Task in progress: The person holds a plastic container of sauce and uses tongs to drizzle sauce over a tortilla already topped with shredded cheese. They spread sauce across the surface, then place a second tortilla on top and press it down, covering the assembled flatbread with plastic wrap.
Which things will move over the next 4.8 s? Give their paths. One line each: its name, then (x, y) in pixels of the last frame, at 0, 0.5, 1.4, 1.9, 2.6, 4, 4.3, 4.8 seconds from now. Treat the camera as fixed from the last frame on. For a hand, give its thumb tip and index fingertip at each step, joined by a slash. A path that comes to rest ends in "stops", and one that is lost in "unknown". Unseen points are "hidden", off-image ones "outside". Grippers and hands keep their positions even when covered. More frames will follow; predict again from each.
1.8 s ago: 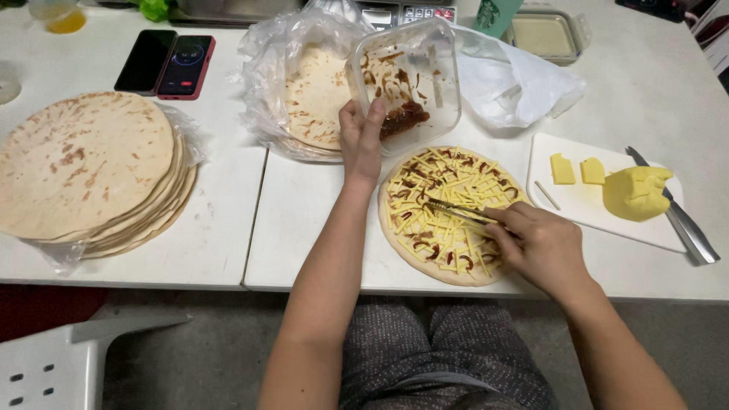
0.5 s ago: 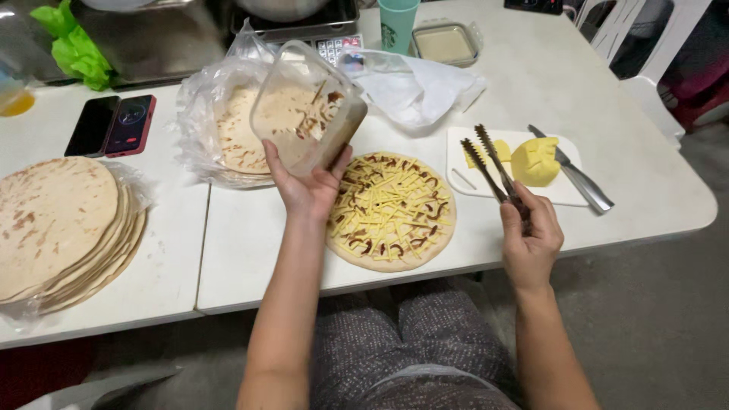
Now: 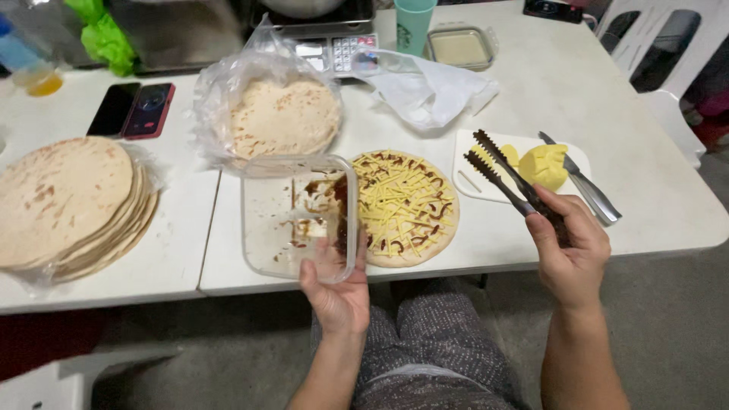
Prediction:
clear plastic sauce container: (300, 218) (312, 238) (375, 209) (411, 136) (406, 146) (329, 105) stops
metal tongs: (518, 182) (406, 216) (407, 193) (456, 142) (412, 116) (404, 211) (401, 213) (392, 208)
left hand: (293, 254)/(311, 218) (359, 276)/(318, 253) (358, 256)/(349, 220) (372, 158)/(366, 126) (367, 159)/(366, 144) (305, 121)/(307, 118) stops
right hand: (531, 214)/(540, 191) (437, 229)/(431, 215) (436, 214)/(431, 190) (482, 161)/(479, 144) (435, 123)/(430, 114) (430, 219)/(424, 207) (423, 224)/(417, 210) (432, 217)/(402, 200)

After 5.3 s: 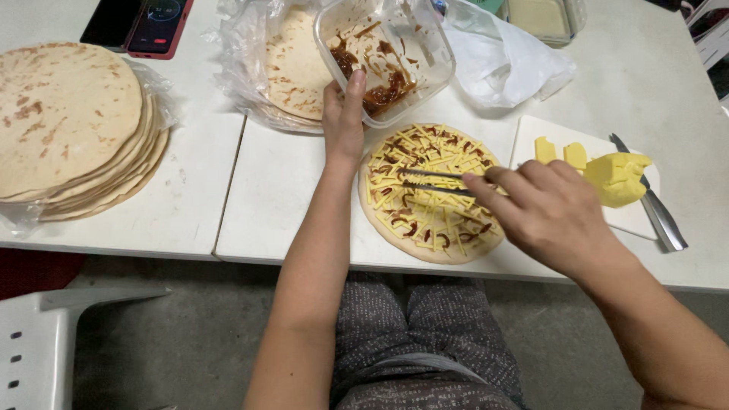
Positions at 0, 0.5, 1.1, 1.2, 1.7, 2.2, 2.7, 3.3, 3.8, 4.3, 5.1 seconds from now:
clear plastic sauce container: (385, 57) (458, 100) (456, 101) (456, 102) (454, 98) (453, 99) (446, 94) (404, 68) (405, 65) (459, 111) (442, 95)
metal tongs: (450, 183) (498, 143) (465, 125) (464, 125) (473, 122) (461, 118) (480, 124) (453, 221) (478, 201) (481, 126) (502, 161)
left hand: (359, 72)/(352, 70) (416, 118)/(410, 95) (411, 118)/(408, 95) (411, 118)/(408, 97) (411, 113)/(408, 96) (410, 115)/(403, 95) (405, 109)/(398, 95) (369, 82)/(362, 83) (370, 85)/(367, 78) (416, 121)/(414, 107) (404, 107)/(391, 99)
right hand: (488, 193)/(471, 172) (521, 163)/(523, 146) (482, 142)/(488, 129) (480, 142)/(486, 130) (495, 142)/(498, 130) (473, 137)/(479, 124) (505, 145)/(510, 133) (474, 235)/(475, 224) (506, 219)/(506, 204) (498, 149)/(504, 136) (529, 184)/(532, 169)

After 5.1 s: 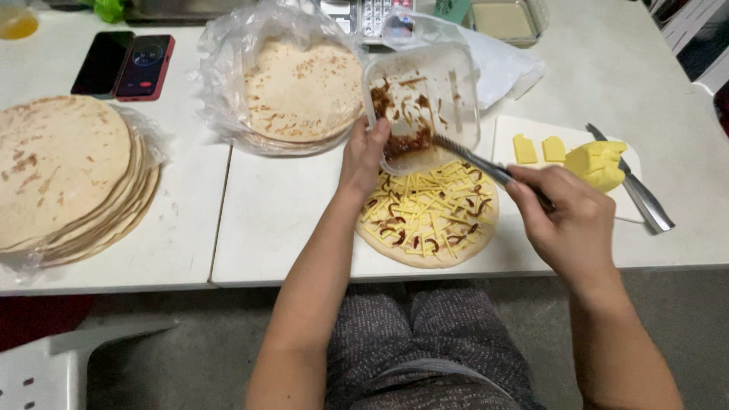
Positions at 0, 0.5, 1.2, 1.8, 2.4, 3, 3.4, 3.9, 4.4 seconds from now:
clear plastic sauce container: (421, 107) (400, 96) (426, 113) (429, 112) (396, 92) (386, 87) (391, 89) (427, 114) (425, 112)
metal tongs: (484, 166) (459, 235) (457, 151) (418, 124) (483, 193) (468, 238) (496, 205) (445, 135) (436, 127)
left hand: (385, 123)/(374, 115) (366, 115)/(360, 112) (380, 133)/(374, 107) (384, 134)/(387, 109) (361, 113)/(345, 107) (351, 109)/(349, 104) (354, 111)/(341, 106) (382, 136)/(381, 106) (382, 132)/(380, 109)
right hand: (512, 185)/(514, 171) (480, 248)/(480, 236) (477, 166)/(479, 155) (433, 141)/(436, 128) (514, 209)/(512, 192) (490, 252)/(490, 243) (525, 224)/(528, 206) (464, 155)/(467, 142) (454, 143)/(458, 134)

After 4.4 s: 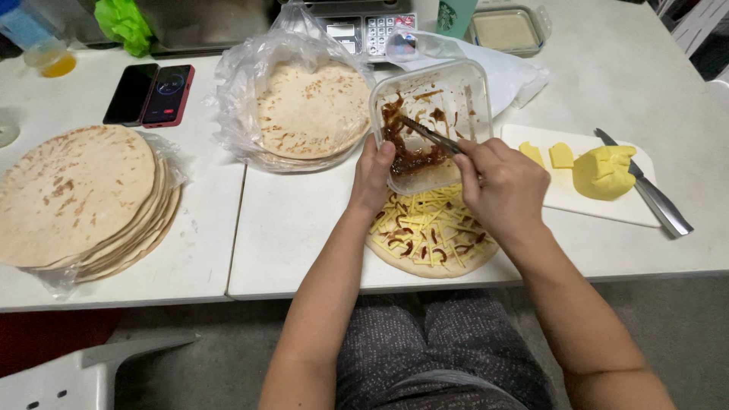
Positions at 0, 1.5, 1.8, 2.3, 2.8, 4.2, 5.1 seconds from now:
clear plastic sauce container: (431, 125) (412, 116) (426, 123) (431, 124) (429, 123) (396, 111) (426, 128)
metal tongs: (440, 140) (522, 192) (462, 151) (439, 143) (434, 148) (510, 233) (459, 167)
left hand: (389, 147)/(387, 124) (374, 137)/(361, 124) (385, 146)/(381, 122) (390, 147)/(387, 123) (388, 147)/(390, 125) (361, 133)/(361, 125) (385, 146)/(381, 118)
right hand: (459, 155)/(462, 145) (551, 212)/(555, 195) (481, 168)/(483, 155) (456, 158)/(458, 145) (450, 161)/(450, 150) (532, 251)/(536, 238) (481, 183)/(483, 171)

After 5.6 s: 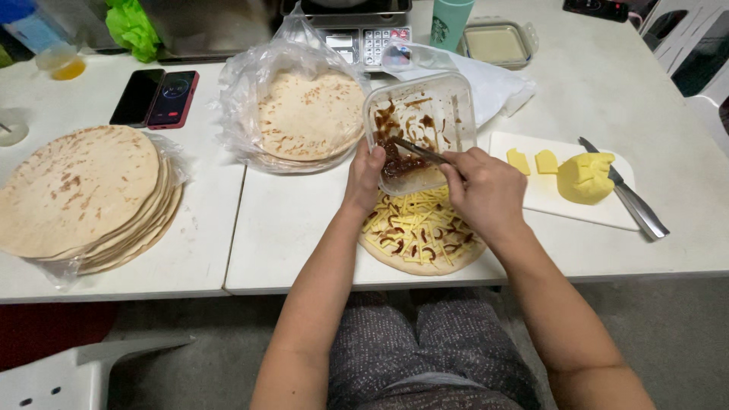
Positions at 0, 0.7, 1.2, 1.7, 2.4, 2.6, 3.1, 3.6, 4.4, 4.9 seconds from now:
clear plastic sauce container: (420, 131) (392, 117) (391, 118) (393, 118) (417, 124) (421, 127) (422, 129) (422, 131) (403, 122) (400, 121)
metal tongs: (429, 156) (510, 211) (498, 223) (509, 224) (476, 157) (467, 162) (460, 146) (452, 135) (504, 212) (512, 208)
left hand: (381, 149)/(380, 125) (360, 134)/(357, 127) (360, 137)/(357, 128) (361, 138)/(360, 129) (379, 145)/(375, 128) (384, 147)/(379, 133) (388, 150)/(378, 133) (389, 151)/(377, 133) (375, 141)/(363, 134) (374, 140)/(365, 135)
right hand: (444, 166)/(446, 157) (533, 227)/(537, 214) (515, 237)/(520, 228) (523, 237)/(528, 222) (496, 184)/(505, 165) (481, 183)/(488, 165) (478, 163)/(482, 151) (468, 150)/(471, 139) (524, 226)/(528, 217) (530, 224)/(537, 213)

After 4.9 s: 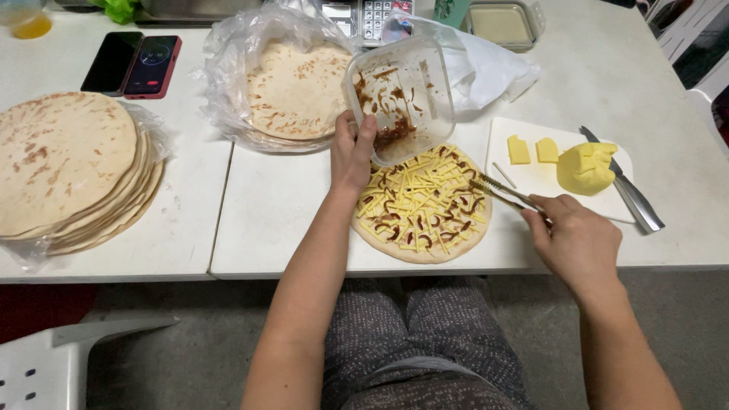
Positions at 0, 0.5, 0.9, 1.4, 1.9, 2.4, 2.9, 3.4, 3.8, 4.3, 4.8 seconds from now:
clear plastic sauce container: (399, 100) (421, 112) stops
metal tongs: (510, 196) (459, 143) (433, 140) (432, 144) (429, 145) (462, 140) (430, 143) (433, 143) (428, 142) (425, 141) (429, 147)
left hand: (371, 119)/(360, 114) (383, 133)/(373, 111) stops
right hand: (527, 213)/(535, 202) (482, 163)/(486, 151) (450, 155)/(454, 142) (447, 158)/(452, 149) (445, 158)/(449, 150) (484, 156)/(486, 146) (443, 155)/(446, 147) (450, 154)/(452, 147) (443, 154)/(446, 147) (441, 154)/(441, 145) (442, 162)/(444, 149)

